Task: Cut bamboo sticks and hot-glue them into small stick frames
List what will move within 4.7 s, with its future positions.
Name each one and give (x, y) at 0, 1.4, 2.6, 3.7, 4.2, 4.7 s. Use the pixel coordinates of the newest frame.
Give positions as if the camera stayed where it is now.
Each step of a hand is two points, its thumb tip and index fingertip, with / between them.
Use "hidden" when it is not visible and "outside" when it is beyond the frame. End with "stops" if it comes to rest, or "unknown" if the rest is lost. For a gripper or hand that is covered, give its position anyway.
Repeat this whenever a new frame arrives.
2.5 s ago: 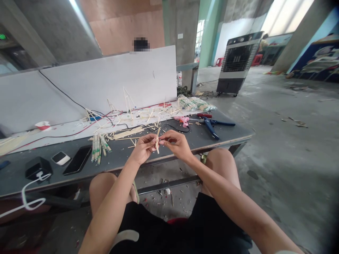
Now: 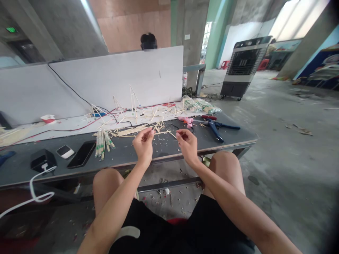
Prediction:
A-shaped bamboo stick frame: (160, 133) (149, 129) (167, 137) stops
left hand: (154, 131)/(152, 128) (143, 128)/(141, 126) (162, 136)/(163, 134) stops
right hand: (175, 134)/(175, 134) (204, 119)/(204, 123) (170, 139)/(169, 138) stops

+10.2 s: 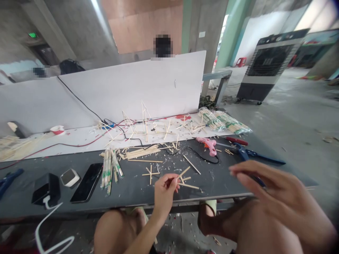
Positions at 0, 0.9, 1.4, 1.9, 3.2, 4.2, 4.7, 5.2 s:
A-shaped bamboo stick frame: (183, 180) (177, 183) (174, 185) (171, 186) (189, 226) stops
left hand: (178, 178)/(179, 178) (171, 183)/(177, 183) unknown

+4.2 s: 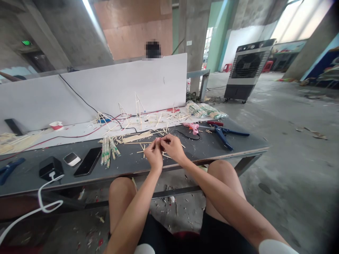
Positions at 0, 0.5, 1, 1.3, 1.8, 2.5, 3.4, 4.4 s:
left hand: (160, 139)/(161, 139) (160, 137)/(164, 145) (155, 142)/(154, 146) (164, 138)/(164, 141) (167, 144)/(170, 149) (165, 145)/(169, 153) (165, 140)/(164, 140) (155, 144)/(158, 146)
right hand: (161, 141)/(160, 144) (162, 140)/(157, 140) (173, 134)/(170, 133) (173, 136)/(171, 135) (170, 148)/(166, 149) (167, 150)/(168, 152) (173, 143)/(174, 146) unknown

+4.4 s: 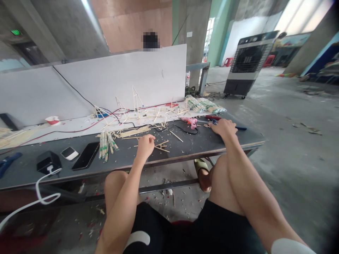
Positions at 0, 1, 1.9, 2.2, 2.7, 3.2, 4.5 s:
A-shaped bamboo stick frame: (161, 146) (162, 143) (160, 140) stops
pink hot glue gun: (191, 122) (185, 120) (182, 115) (185, 118) (180, 124) (181, 128) (182, 128)
left hand: (152, 138)/(156, 140) (157, 144)/(157, 146) (155, 141)/(156, 143) stops

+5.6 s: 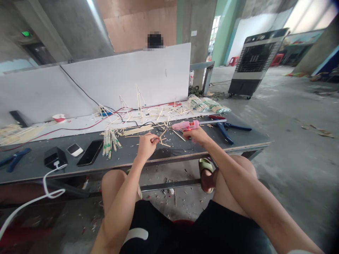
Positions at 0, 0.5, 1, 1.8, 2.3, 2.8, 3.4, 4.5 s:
A-shaped bamboo stick frame: (162, 138) (162, 139) (162, 139) (157, 135) (159, 133) (162, 136) (169, 141) (171, 141)
pink hot glue gun: (186, 126) (186, 127) (186, 127) (185, 128) (194, 129) (194, 129) (194, 129) hidden
left hand: (158, 139)/(160, 140) (158, 139)/(160, 140) (157, 139)/(160, 140) (161, 138)/(160, 138) (166, 136)/(165, 138) (168, 139)/(166, 143) (171, 143)/(172, 144) (168, 141)/(171, 141)
right hand: (185, 136)/(188, 135) (185, 137)/(188, 134) (182, 137)/(185, 135) (183, 128)/(189, 134) (165, 139)/(163, 135) (164, 141)/(162, 139) (174, 131)/(172, 130) (180, 128)/(178, 126)

